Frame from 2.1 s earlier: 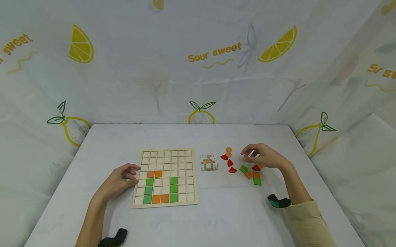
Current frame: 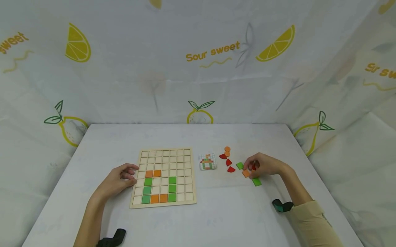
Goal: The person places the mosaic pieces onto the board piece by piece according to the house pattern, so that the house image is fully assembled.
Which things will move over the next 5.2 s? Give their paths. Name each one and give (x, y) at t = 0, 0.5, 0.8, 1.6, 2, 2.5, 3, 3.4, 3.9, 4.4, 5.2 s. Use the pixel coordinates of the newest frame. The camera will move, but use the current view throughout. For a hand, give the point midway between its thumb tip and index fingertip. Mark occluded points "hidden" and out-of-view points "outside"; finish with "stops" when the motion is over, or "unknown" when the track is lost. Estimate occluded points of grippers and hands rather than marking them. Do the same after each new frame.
orange square tile: (246, 174) (246, 172) (246, 172) (239, 164) (228, 159) (213, 157) (195, 158) (182, 159) (171, 163) (166, 170) (164, 173)
right hand: (253, 176) (253, 175) (253, 174) (245, 166) (234, 162) (219, 160) (199, 160) (186, 161) (175, 165) (171, 172) (171, 173)

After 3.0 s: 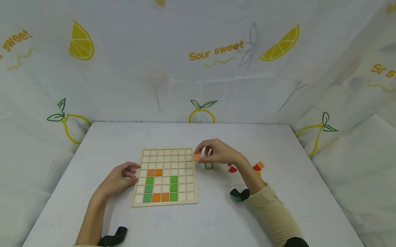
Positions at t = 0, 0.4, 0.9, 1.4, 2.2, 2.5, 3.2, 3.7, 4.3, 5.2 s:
orange square tile: (197, 157) (184, 158) (173, 162) (168, 169) (166, 172) stops
right hand: (201, 159) (188, 161) (177, 165) (172, 171) (173, 173) (174, 172) (193, 159) (218, 153) (253, 155) (265, 175)

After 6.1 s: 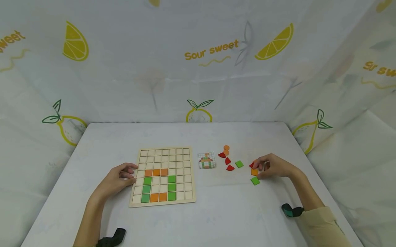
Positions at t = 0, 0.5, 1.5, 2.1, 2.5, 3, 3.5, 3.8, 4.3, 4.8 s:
yellow-orange square tile: (254, 172) (255, 173) (253, 166) (238, 158) (226, 154) (202, 156) (185, 159) (176, 164) (172, 170) (172, 171)
right hand: (261, 174) (261, 175) (261, 169) (246, 161) (233, 157) (208, 158) (192, 161) (182, 166) (178, 172) (178, 173)

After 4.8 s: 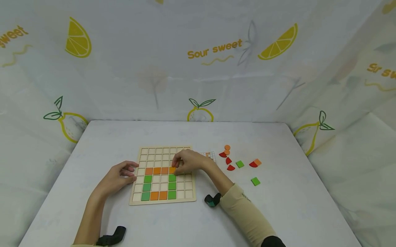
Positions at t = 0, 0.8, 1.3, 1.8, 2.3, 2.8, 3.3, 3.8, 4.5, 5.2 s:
red quarter-circle tile: (253, 165) (253, 165) (253, 165) (253, 165) (253, 165) (253, 165) (254, 165) (253, 165) (252, 162) (237, 156)
right hand: (178, 172) (189, 159) (206, 153) (229, 151) (253, 156) (259, 165) (258, 167) (260, 167) (259, 165) (243, 159)

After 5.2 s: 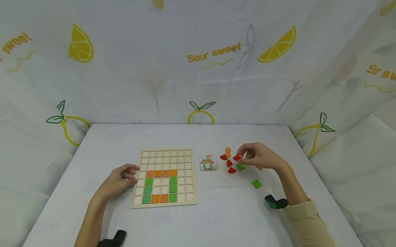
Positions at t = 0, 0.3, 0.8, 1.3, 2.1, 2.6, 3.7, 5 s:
red quarter-circle tile: (237, 158) (226, 157) (204, 162) (187, 170) (181, 172) stops
right hand: (243, 161) (233, 161) (211, 165) (193, 174) (186, 172) (183, 176) (186, 175) (221, 153)

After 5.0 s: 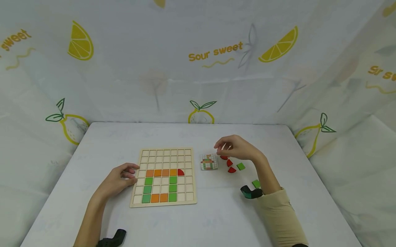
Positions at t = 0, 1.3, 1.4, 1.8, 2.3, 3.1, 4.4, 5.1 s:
red quarter-circle tile: (230, 163) (229, 163) (229, 163) (230, 163) (229, 161) (211, 152) (153, 164) (142, 175)
right hand: (221, 153) (236, 164) (236, 164) (236, 165) (235, 162) (218, 154) (160, 166) (148, 176)

